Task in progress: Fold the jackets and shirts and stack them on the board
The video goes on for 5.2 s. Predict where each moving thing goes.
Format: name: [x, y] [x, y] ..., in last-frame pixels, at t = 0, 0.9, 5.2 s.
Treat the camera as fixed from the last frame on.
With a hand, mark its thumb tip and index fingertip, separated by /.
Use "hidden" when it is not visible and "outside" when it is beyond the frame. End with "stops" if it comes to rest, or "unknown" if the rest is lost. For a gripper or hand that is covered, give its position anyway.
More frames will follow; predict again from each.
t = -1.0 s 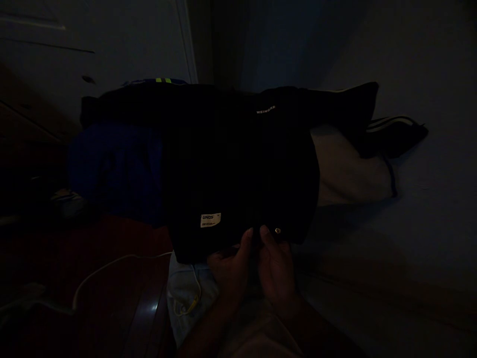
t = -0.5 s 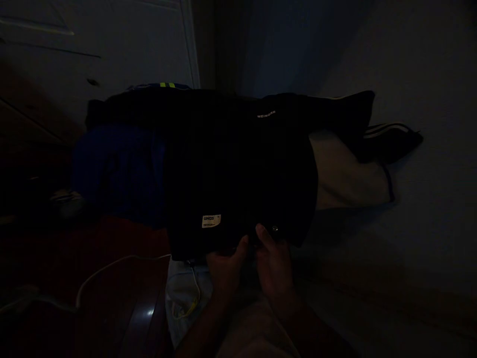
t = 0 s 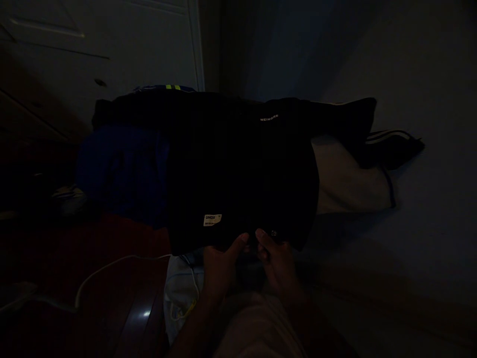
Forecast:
black hooded jacket: [243, 173] [242, 172] [235, 163]
left hand: [247, 234]/[243, 239] [243, 234]/[239, 235] [247, 150]/[240, 151]
right hand: [257, 230]/[263, 244] [263, 285]/[268, 302] [244, 99]/[243, 102]

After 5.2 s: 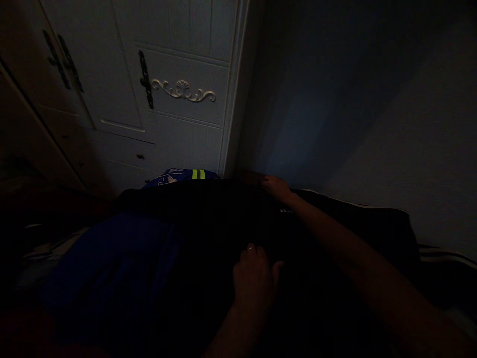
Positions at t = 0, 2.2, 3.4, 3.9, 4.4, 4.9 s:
black hooded jacket: [253, 264] [253, 274] [260, 268] [258, 269] [258, 263] [261, 269]
left hand: [273, 260]/[262, 254] [279, 281]/[271, 287] [237, 191]/[236, 194] [247, 186]/[240, 188] [242, 174]/[245, 174] [222, 186]/[228, 177]
right hand: [263, 187]/[262, 188] [275, 224]/[273, 225] [305, 208]/[299, 201] [283, 186]/[285, 188] [289, 183]/[288, 181] [330, 208]/[320, 207]

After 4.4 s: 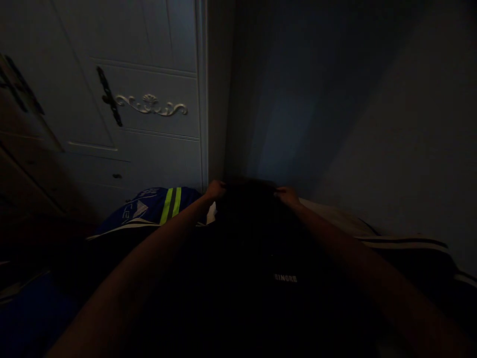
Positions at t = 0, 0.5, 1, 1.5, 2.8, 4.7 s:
black hooded jacket: [244, 293] [244, 307] [240, 323] [247, 336] [240, 331] [242, 316]
left hand: [223, 191]/[226, 190] [197, 209]/[206, 198] [192, 219]/[204, 217] [209, 230]/[203, 239] [202, 209]/[215, 207] [257, 240]/[259, 248]
right hand: [274, 195]/[274, 191] [317, 223]/[307, 222] [259, 216]/[247, 185] [255, 239]/[247, 232] [253, 240]/[253, 243] [313, 241]/[302, 247]

